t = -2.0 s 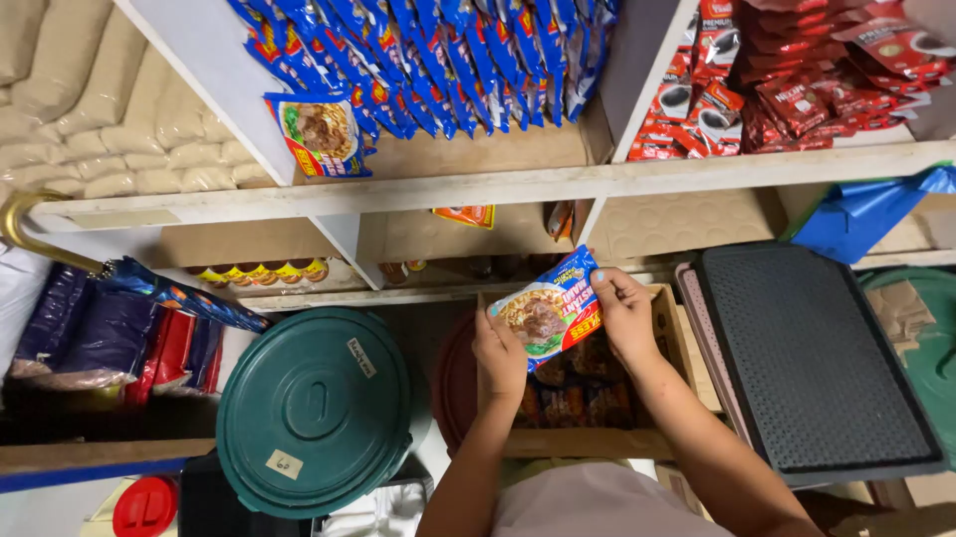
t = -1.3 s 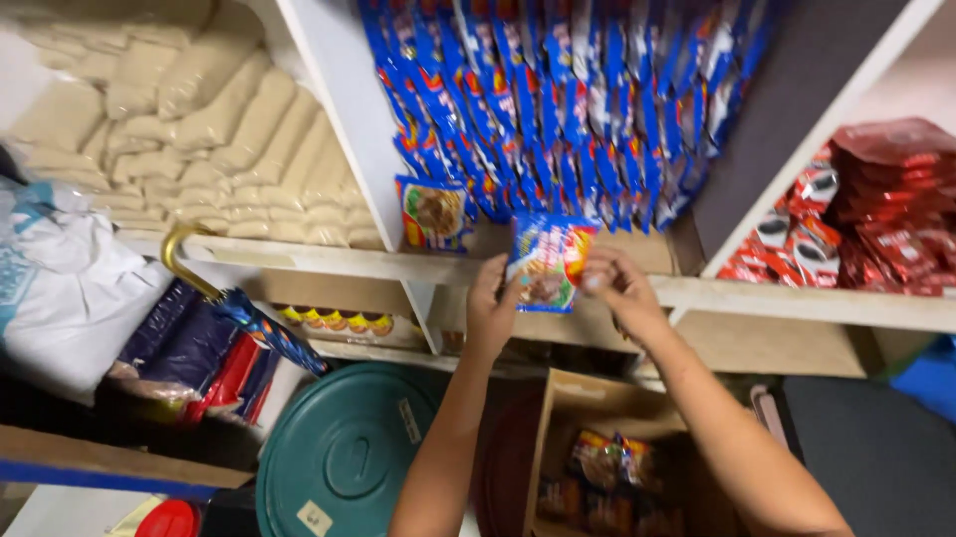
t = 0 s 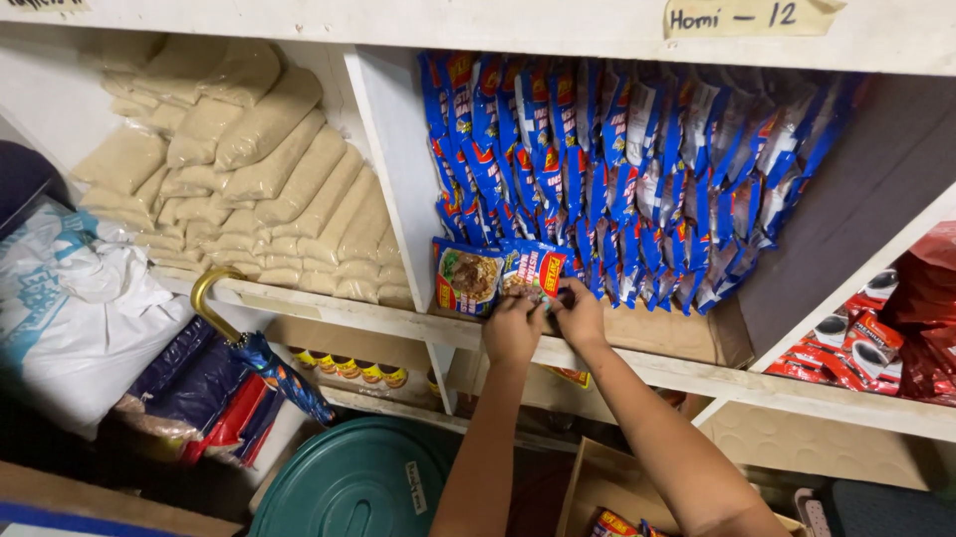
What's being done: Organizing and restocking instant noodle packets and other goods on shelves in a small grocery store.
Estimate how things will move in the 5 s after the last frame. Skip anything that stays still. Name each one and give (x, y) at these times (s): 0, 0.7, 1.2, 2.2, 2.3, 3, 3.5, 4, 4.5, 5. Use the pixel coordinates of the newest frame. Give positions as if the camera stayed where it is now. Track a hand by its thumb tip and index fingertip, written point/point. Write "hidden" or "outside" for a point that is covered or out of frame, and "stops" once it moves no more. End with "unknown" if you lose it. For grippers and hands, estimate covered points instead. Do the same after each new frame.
blue instant noodle packet: (535, 277) (536, 271) (536, 267) (629, 288) (629, 288) (629, 288) (629, 288) (629, 288) (629, 288) hidden
blue instant noodle packet: (618, 527) (618, 527) (618, 527) (644, 502) (631, 511) (610, 488) outside outside outside outside
left hand: (543, 306)/(530, 308) (534, 301)/(524, 290) (534, 301)/(518, 280) outside outside outside (632, 511)/(633, 525) (625, 513)/(650, 528) (640, 522)/(640, 519) (641, 528)/(636, 516)
right hand: (549, 299)/(554, 287) (546, 292)/(558, 288) (545, 291)/(558, 284) (658, 503)/(660, 495) (631, 514)/(630, 509) (618, 508)/(616, 508) outside outside outside outside

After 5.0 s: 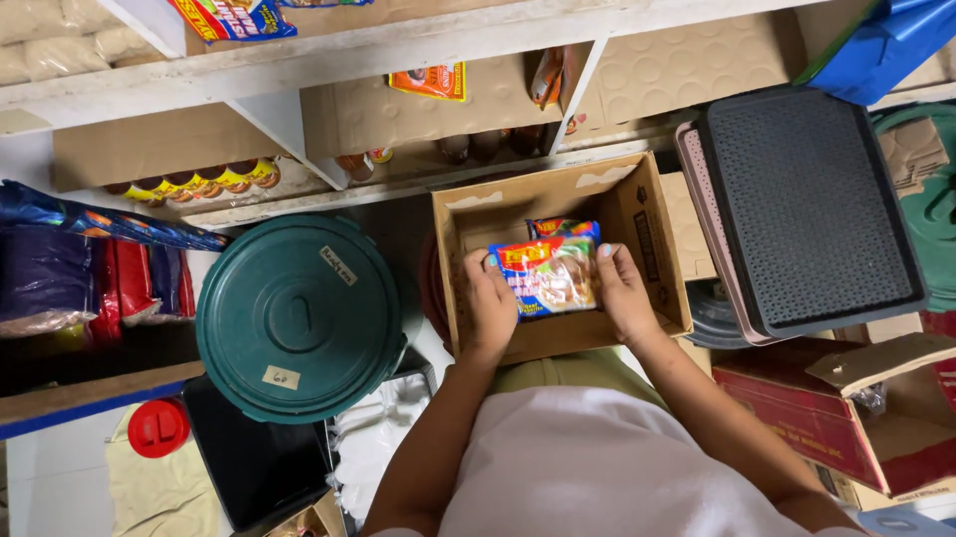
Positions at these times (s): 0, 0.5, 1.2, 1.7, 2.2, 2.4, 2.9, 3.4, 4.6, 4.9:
blue instant noodle packet: (545, 276) (558, 282) (576, 271) (576, 268) (569, 273) (557, 291) (544, 257) (547, 270) (551, 267) (560, 272)
left hand: (490, 262)/(487, 254) (499, 257)/(502, 254) (529, 266)/(520, 262) (527, 263)/(527, 268) (578, 308)/(545, 244) (566, 314)/(560, 286) (538, 271)/(535, 262) (516, 253)/(533, 249) (554, 283)/(554, 266) (560, 291)/(559, 271)
right hand: (604, 250)/(596, 264) (617, 249)/(601, 263) (625, 243)/(607, 253) (630, 243)/(629, 257) (581, 286)/(579, 279) (573, 303)/(580, 296) (578, 254)/(576, 219) (563, 266)/(554, 248) (578, 252)/(565, 226) (581, 220)/(574, 213)

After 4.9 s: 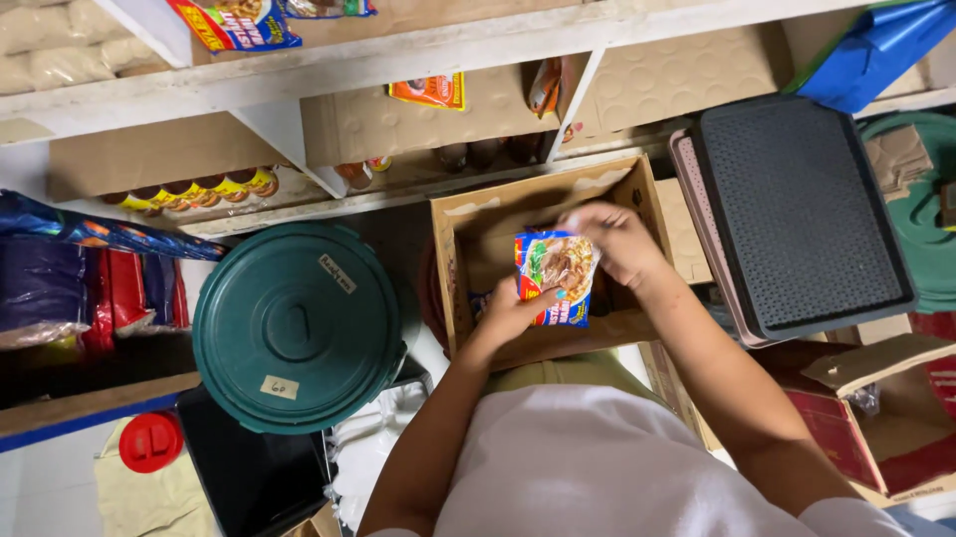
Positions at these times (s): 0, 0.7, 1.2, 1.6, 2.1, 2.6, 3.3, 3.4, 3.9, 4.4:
blue instant noodle packet: (556, 276) (549, 282) (486, 239) (484, 239) (510, 233) (424, 145) outside outside (324, 8) (326, 9)
left hand: (556, 295)/(555, 276) (551, 291)/(550, 274) (490, 251)/(492, 241) (488, 252)/(486, 238) (492, 231)/(501, 225) (406, 161)/(413, 148) (302, 35)/(269, 7) (301, 37)/(272, 11) (304, 48)/(274, 39) (310, 50)/(282, 44)
right hand: (574, 224)/(568, 217) (523, 246)/(522, 238) (546, 261)/(551, 261) (606, 224)/(603, 232) (527, 220)/(515, 213) (463, 164)/(462, 140) (365, 29)/outside (366, 30)/outside (377, 48)/(388, 31) (374, 48)/(387, 31)

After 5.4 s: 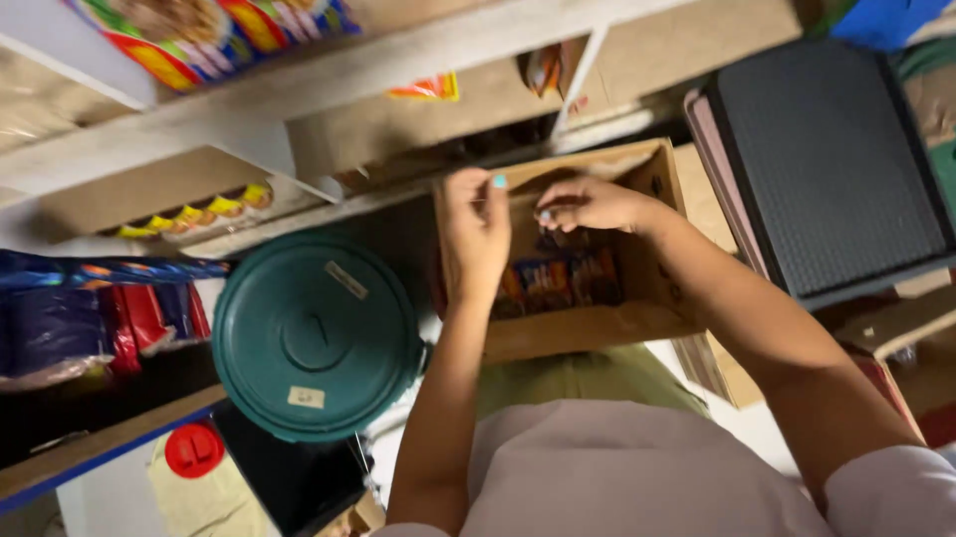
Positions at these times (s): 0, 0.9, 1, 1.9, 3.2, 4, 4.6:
blue instant noodle packet: (565, 231) (545, 209) (542, 206) (528, 234) (555, 255) (556, 263) (564, 265)
left hand: (494, 181)/(485, 178) (530, 236)/(524, 228) (525, 235)/(520, 226) (509, 223)/(498, 242) (505, 241)/(502, 236) (499, 250)/(503, 245) (499, 239)/(512, 251)
right hand: (551, 219)/(539, 215) (548, 208)/(564, 209) (545, 202)/(560, 203) (535, 242)/(553, 222) (605, 217)/(603, 225) (614, 220)/(607, 232) (613, 213)/(598, 229)

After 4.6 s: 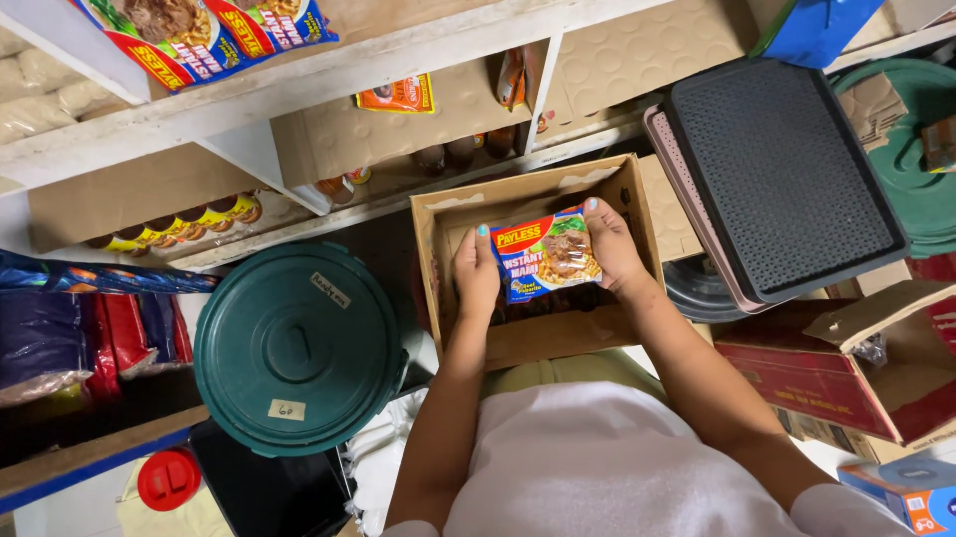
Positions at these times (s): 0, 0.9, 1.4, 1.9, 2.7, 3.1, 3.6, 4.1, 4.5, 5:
blue instant noodle packet: (545, 254) (543, 255) (541, 280) (553, 278) (599, 211) (516, 204) (522, 240) (518, 252) (539, 239) (456, 267)
open brown cardboard box: (536, 264) (536, 264) (536, 264) (536, 264) (505, 234) (495, 254) stops
left hand: (483, 228)/(495, 241) (488, 229)/(492, 229) (530, 247)/(543, 232) (553, 264)/(536, 247) (532, 238)/(527, 213) (540, 244)/(544, 216) (552, 278)/(537, 251) (533, 287)/(532, 265) (484, 277)/(497, 252) (481, 282)/(478, 242)
right hand: (590, 201)/(577, 216) (594, 199)/(580, 216) (535, 267)/(540, 264) (551, 256)/(560, 255) (659, 143)/(643, 168) (689, 140)/(609, 143) (561, 178)/(533, 189) (685, 140)/(647, 144) (479, 323)/(464, 270) (551, 195)/(553, 168)

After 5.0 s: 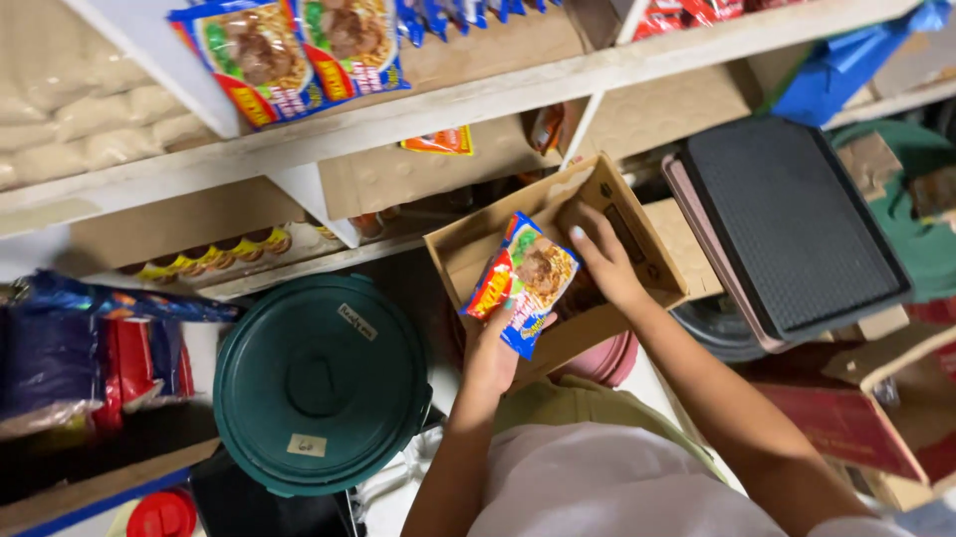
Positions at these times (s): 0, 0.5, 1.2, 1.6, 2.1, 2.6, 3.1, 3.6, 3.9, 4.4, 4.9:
blue instant noodle packet: (523, 280) (524, 275) (502, 180) (465, 44) (441, 20) (432, 22) stops
left hand: (513, 309)/(507, 273) (508, 296)/(500, 271) (474, 221)/(461, 196) (444, 108)/(427, 83) (453, 86)/(427, 53) (454, 101)/(440, 75) (461, 109)/(446, 82) (473, 132)/(470, 104) (515, 220)/(515, 196) (553, 306)/(557, 300) (548, 326)/(546, 326)
right hand: (576, 231)/(575, 207) (575, 228)/(568, 229) (530, 219)/(527, 194) (507, 101)/(514, 68) (488, 63)/(486, 38) (476, 62)/(475, 45) (472, 67)/(471, 47) (491, 102)/(495, 74) (522, 208)/(522, 188) (583, 314)/(576, 287) (573, 327)/(583, 309)

